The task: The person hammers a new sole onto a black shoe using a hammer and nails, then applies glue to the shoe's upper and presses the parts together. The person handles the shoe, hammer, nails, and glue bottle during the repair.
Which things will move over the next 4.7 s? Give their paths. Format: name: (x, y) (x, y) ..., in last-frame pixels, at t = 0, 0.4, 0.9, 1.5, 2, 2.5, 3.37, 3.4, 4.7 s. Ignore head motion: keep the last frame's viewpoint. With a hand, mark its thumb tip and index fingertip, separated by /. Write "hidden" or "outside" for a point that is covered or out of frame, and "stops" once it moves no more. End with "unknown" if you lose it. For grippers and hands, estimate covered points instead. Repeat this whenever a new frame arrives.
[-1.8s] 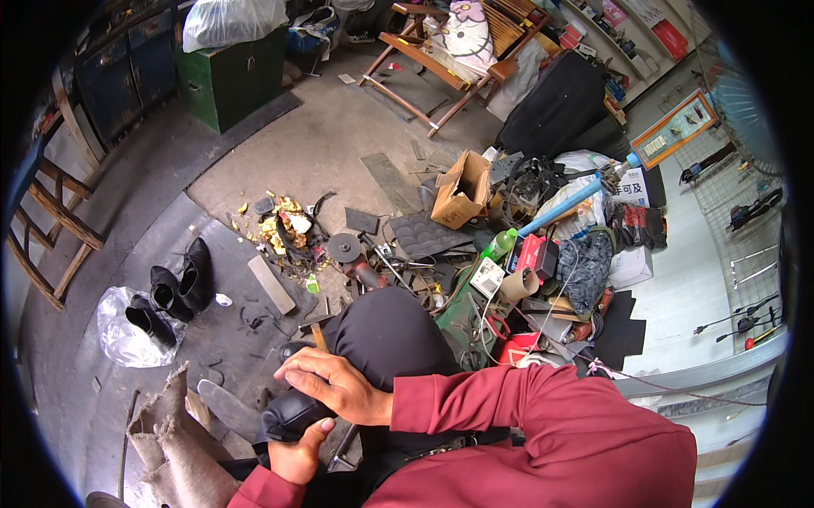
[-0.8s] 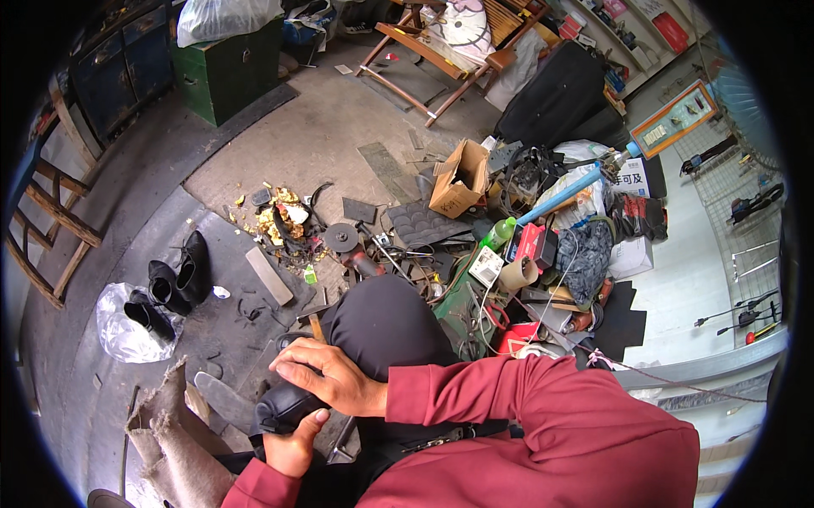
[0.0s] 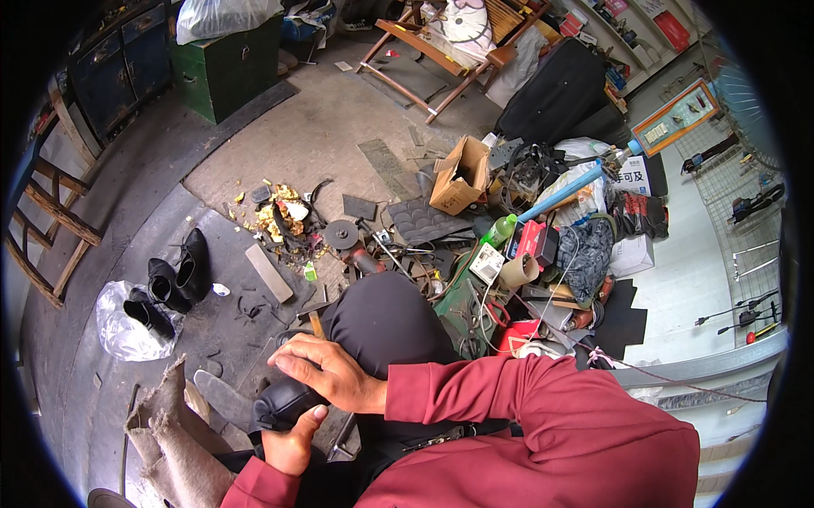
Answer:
black leather ankle boot: (287, 403) (287, 402) (290, 400) (294, 397) (293, 393) (299, 385) (305, 380) (305, 381) (318, 385)
left hand: (323, 411)/(311, 394) (323, 409)/(312, 394) (324, 406)/(314, 392) (333, 401)/(318, 383) (333, 400)/(324, 388) (333, 395)/(330, 385) (330, 392)/(331, 377) (331, 394)/(331, 378) (342, 414)/(336, 390)
right hand: (282, 366)/(278, 362) (281, 361)/(279, 360) (283, 357)/(281, 358) (292, 346)/(287, 360) (298, 337)/(285, 353) (318, 309)/(286, 334) (318, 290)/(282, 326) (319, 289)/(283, 326) (335, 269)/(282, 294)

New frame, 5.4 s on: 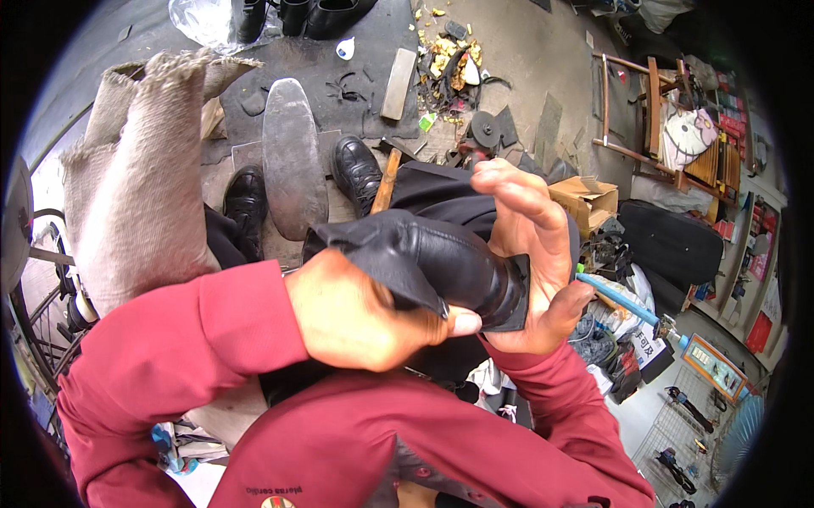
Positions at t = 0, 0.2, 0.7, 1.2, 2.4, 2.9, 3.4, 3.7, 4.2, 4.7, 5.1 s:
black leather ankle boot: (435, 264) (427, 244) (414, 262) (420, 253) (410, 253) (411, 255) (408, 252) (412, 247) (397, 221) (393, 210) (391, 210)
left hand: (462, 328)/(477, 298) (458, 301)/(467, 275) (456, 235)/(464, 228) (463, 220)/(464, 227) (443, 176)/(441, 215) (443, 185)/(441, 218) (446, 210)/(447, 209) (450, 220)/(455, 213) (441, 229)/(442, 194) stops
right hand: (601, 310)/(499, 181) (560, 245)/(455, 173) (550, 150)/(488, 120) (545, 144)/(469, 126) (550, 146)/(475, 120) (530, 141)/(462, 126) (520, 154)/(438, 138) (507, 159)/(434, 152) (495, 158)/(433, 153) (486, 163)/(433, 159) (479, 164)/(438, 162)

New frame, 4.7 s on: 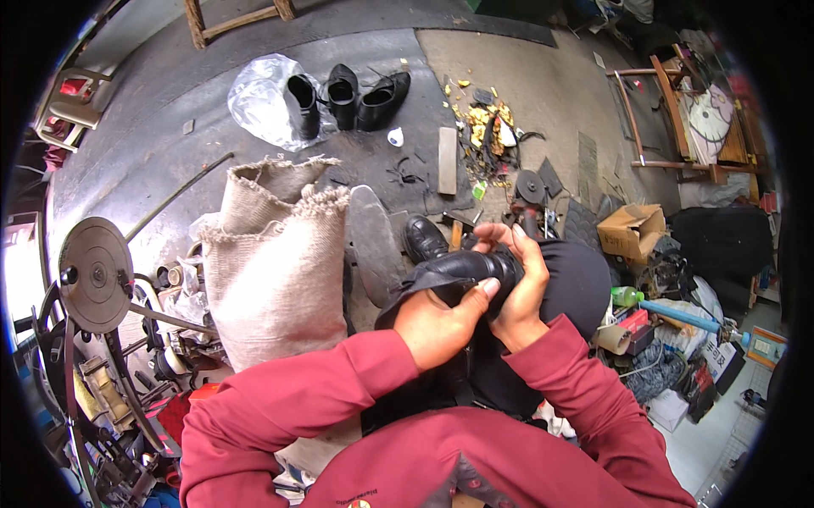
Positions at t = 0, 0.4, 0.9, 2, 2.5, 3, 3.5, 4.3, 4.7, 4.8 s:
black leather ankle boot: (455, 277) (454, 277) (456, 278) (451, 274) (453, 277) (457, 306) (461, 308) stops
left hand: (492, 286)/(489, 257) (490, 289)/(488, 257) (487, 288)/(484, 262) (484, 282)/(484, 249) (481, 276)/(485, 265) (478, 263)/(483, 268) (478, 266)/(485, 267) (479, 252)/(482, 260) (479, 262)/(485, 257) (481, 264)/(486, 259)
right hand: (521, 226)/(481, 232) (516, 229)/(485, 234) (514, 230)/(487, 235) (509, 225)/(484, 228) (522, 217)/(483, 226) (530, 214)/(486, 228) (532, 217)/(486, 229) (541, 211)/(496, 218) stops

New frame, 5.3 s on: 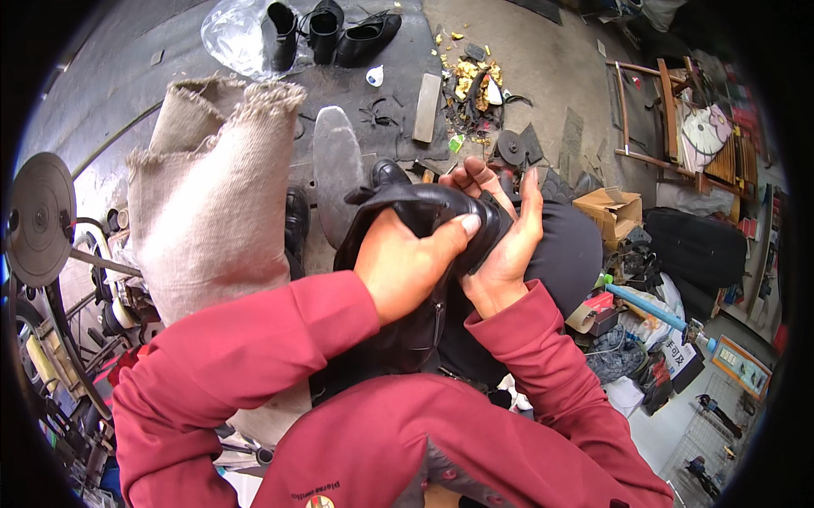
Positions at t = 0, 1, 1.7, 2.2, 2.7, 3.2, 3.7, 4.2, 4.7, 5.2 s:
black leather ankle boot: (435, 257) (409, 234) (406, 230) (402, 233) (407, 233) (400, 237) (404, 239) (403, 236) (419, 224) (426, 230)
left hand: (469, 224)/(469, 215) (417, 230)/(417, 211) (424, 213)/(422, 197) (417, 211)/(415, 196) (420, 213)/(417, 195) (417, 213)/(415, 198) (421, 216)/(417, 196) (416, 213)/(411, 196) (434, 224)/(429, 202) (451, 227)/(450, 209)
right hand: (538, 171)/(470, 167) (479, 175)/(427, 185) (471, 164)/(423, 173) (465, 164)/(421, 171) (476, 163)/(425, 171) (468, 165)/(419, 171) (466, 167)/(420, 175) (468, 167)/(419, 171) (479, 173)/(434, 175) (494, 175)/(449, 178)

